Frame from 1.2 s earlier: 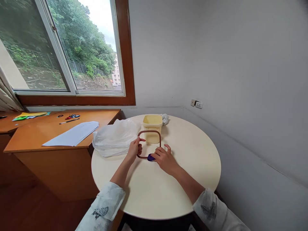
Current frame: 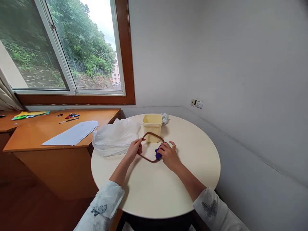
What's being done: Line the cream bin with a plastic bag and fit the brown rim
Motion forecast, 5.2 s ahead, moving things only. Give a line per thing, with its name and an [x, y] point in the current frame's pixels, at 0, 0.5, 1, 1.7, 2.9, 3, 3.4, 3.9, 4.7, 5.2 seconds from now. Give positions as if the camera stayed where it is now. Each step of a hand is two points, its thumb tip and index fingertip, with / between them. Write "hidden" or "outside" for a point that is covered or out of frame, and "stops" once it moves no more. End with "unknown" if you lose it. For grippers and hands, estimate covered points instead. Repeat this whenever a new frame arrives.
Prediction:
brown plastic rim: [152, 147] [152, 145] [151, 147] [155, 156] [151, 145] [150, 145] [151, 145] [154, 151] [157, 157] [155, 159]
purple cloth: [158, 154] [159, 153] [161, 149] [161, 147] [178, 140] [181, 137] [186, 138] [185, 139] [173, 145] [159, 149]
left hand: [143, 138]/[146, 141] [142, 137]/[146, 135] [142, 138]/[145, 135] [148, 142]/[152, 143] [139, 137]/[143, 134] [139, 137]/[143, 134] [141, 137]/[144, 134] [146, 140]/[148, 141] [151, 149]/[151, 147] [155, 146]/[156, 149]
right hand: [164, 152]/[158, 153] [165, 151]/[159, 152] [168, 151]/[160, 150] [169, 150]/[160, 149] [179, 142]/[177, 139] [183, 140]/[181, 137] [189, 133]/[187, 134] [187, 136]/[185, 136] [174, 141]/[173, 139] [161, 144]/[159, 142]

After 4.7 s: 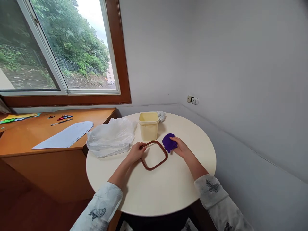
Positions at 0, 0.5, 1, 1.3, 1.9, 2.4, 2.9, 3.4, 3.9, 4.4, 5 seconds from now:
purple cloth: [169, 142] [155, 147] [152, 148] [151, 148] [151, 147] [151, 146] [151, 147] [150, 146] [150, 147] [151, 146] [155, 148]
left hand: [147, 147]/[147, 146] [151, 145]/[152, 147] [147, 142]/[147, 143] [145, 142]/[144, 141] [142, 142]/[140, 138] [142, 142]/[139, 138] [140, 140]/[138, 140] [141, 142]/[138, 140] [141, 142]/[137, 140] [141, 142]/[139, 139] [142, 147]/[144, 146]
right hand: [170, 138]/[169, 137] [157, 142]/[155, 140] [155, 144]/[152, 141] [155, 145]/[152, 141] [157, 143]/[155, 142] [158, 141]/[157, 138] [158, 142]/[157, 141] [158, 143]/[158, 140] [158, 144]/[158, 142] [160, 143]/[159, 142] [161, 139]/[161, 139]

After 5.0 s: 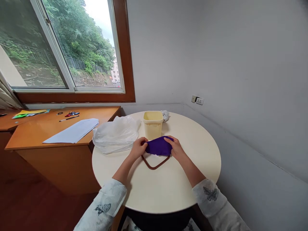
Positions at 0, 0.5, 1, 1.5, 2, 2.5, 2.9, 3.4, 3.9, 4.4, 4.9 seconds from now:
purple cloth: [159, 146] [160, 147] [159, 149] [157, 151] [155, 152] [154, 153] [154, 151] [155, 148] [156, 148] [173, 138] [194, 136]
left hand: [146, 145]/[148, 144] [150, 145]/[150, 144] [153, 144]/[151, 144] [154, 145]/[152, 145] [154, 145]/[153, 145] [153, 141]/[154, 144] [154, 143]/[155, 143] [152, 141]/[154, 141] [152, 141]/[153, 141] [149, 139]/[148, 140] [148, 139]/[147, 141]
right hand: [165, 138]/[165, 138] [166, 137]/[168, 138] [164, 138]/[165, 139] [159, 140]/[158, 142] [159, 141]/[156, 143] [158, 143]/[154, 146] [159, 143]/[156, 147] [159, 142]/[157, 141] [159, 142]/[158, 142] [174, 134]/[175, 132] [194, 136]/[201, 132]

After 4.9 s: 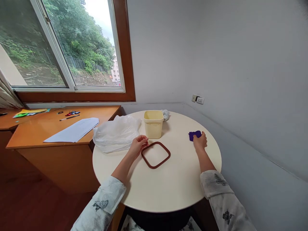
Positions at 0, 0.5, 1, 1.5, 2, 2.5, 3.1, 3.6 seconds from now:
brown plastic rim: [156, 155] [156, 155] [156, 155] [156, 155] [156, 155] [157, 154] [164, 150] [168, 149]
left hand: [148, 139]/[147, 140] [148, 138]/[147, 140] [148, 140]/[146, 141] [144, 136]/[143, 138] [146, 140]/[144, 141] [146, 140]/[143, 142] [135, 141]/[133, 134] [133, 139]/[132, 138]
right hand: [195, 135]/[202, 131] [191, 138]/[192, 134] [188, 136]/[188, 137] [180, 137]/[180, 138] [165, 144]/[168, 146] [165, 147]/[168, 148] [171, 142]/[174, 144] [174, 140]/[176, 139]

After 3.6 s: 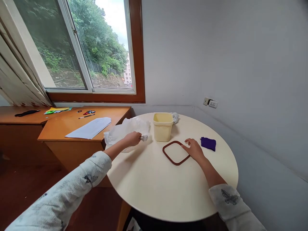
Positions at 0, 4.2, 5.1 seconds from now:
white plastic bag: [127, 133] [186, 107] [177, 101]
left hand: [142, 140]/[140, 139] [162, 117]/[164, 117] [164, 116]/[163, 116]
right hand: [183, 144]/[185, 143] [198, 95]/[200, 99] [177, 96]/[178, 96]

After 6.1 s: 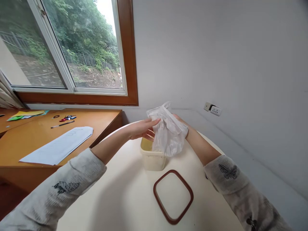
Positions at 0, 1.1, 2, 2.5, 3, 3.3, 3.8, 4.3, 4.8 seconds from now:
white plastic bag: [167, 131] [155, 142] [153, 155] [155, 155] [156, 162] [155, 157] [156, 157] [154, 163] [155, 164]
left hand: [161, 121]/[164, 125] [127, 156]/[130, 145] [144, 134]/[141, 139] [142, 127]/[138, 132] [145, 142]/[141, 143] [137, 138]/[135, 127] [153, 161]/[138, 136] unknown
right hand: [163, 119]/[162, 118] [188, 136]/[183, 133] [173, 131]/[168, 131] [167, 131]/[164, 132] [167, 140]/[166, 142] [178, 135]/[178, 130] [161, 158]/[169, 134] [164, 161]/[169, 136] [171, 148]/[164, 142]

